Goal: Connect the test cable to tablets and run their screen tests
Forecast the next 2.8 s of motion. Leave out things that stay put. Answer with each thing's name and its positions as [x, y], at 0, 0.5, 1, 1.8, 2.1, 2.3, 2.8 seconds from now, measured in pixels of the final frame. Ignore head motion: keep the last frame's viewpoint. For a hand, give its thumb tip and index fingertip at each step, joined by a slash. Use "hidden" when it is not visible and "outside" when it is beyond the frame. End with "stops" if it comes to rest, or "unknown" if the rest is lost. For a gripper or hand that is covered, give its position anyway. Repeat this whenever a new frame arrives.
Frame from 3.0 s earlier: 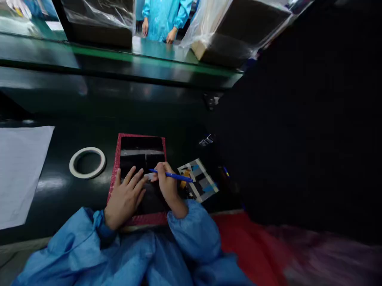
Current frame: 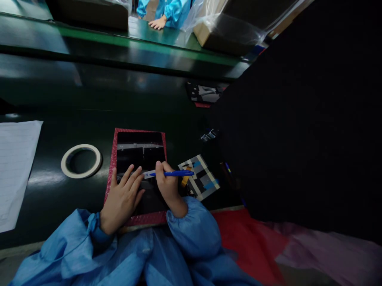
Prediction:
blue pen: [174, 173] [171, 173] [172, 172] [177, 172] [180, 175] [183, 173] [193, 176]
black tablet with white sticker: [140, 171] [140, 171] [140, 171] [140, 171] [141, 173] [142, 174] [143, 182]
single pink bubble-wrap bag: [138, 179] [138, 179] [138, 179] [138, 179] [140, 180] [141, 179] [140, 192]
left hand: [142, 187]/[144, 175] [142, 188]/[144, 175] [142, 188]/[145, 175] [142, 188]/[146, 176] [126, 173]/[119, 160] [124, 170]/[119, 157] [133, 159]/[133, 157]
right hand: [158, 162]/[159, 176] [156, 163]/[157, 176] [158, 162]/[158, 175] [162, 160]/[162, 174] [167, 160]/[163, 170] [173, 156]/[167, 163] [190, 157]/[184, 153]

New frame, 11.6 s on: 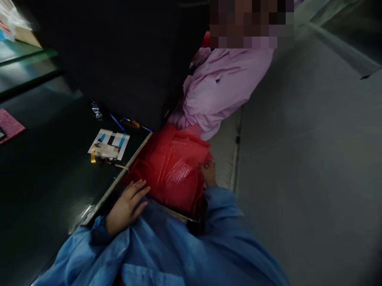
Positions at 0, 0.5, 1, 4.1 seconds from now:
stack of pink bubble-wrap bags: [176, 168] [174, 169] [174, 169] [41, 207]
left hand: [144, 201]/[150, 189] [172, 190]/[173, 176] [169, 187]/[172, 176] [154, 197]/[142, 179]
right hand: [197, 158]/[197, 154] [188, 138]/[190, 134] [190, 147]/[190, 144] [191, 162]/[193, 153]

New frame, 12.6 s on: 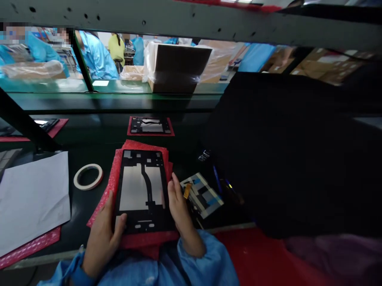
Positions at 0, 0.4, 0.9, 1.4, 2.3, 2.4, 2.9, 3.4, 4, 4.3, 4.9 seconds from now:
tablet screen with silver backplate: [142, 191] [151, 192] [163, 191] stops
orange flex test cable: [187, 191] [187, 191] [192, 180] [171, 187] [170, 188] [171, 189] [176, 190] [178, 192] [175, 189] stops
left hand: [122, 213]/[112, 190] [129, 192]/[127, 171] [155, 188]/[155, 173] [171, 185]/[167, 185] [176, 190]/[167, 194] [176, 191]/[167, 195] [177, 192]/[170, 188] [180, 190]/[170, 192] [176, 189]/[170, 191] [173, 189]/[170, 191] [172, 188]/[172, 191]
right hand: [170, 183]/[170, 172] [201, 186]/[198, 180] [188, 182]/[185, 173] [180, 187]/[174, 176] [174, 193]/[170, 188] [174, 193]/[169, 189] [173, 193]/[172, 194] [183, 189]/[178, 192] [180, 189]/[176, 190] [179, 189]/[176, 191] [176, 191]/[173, 192]

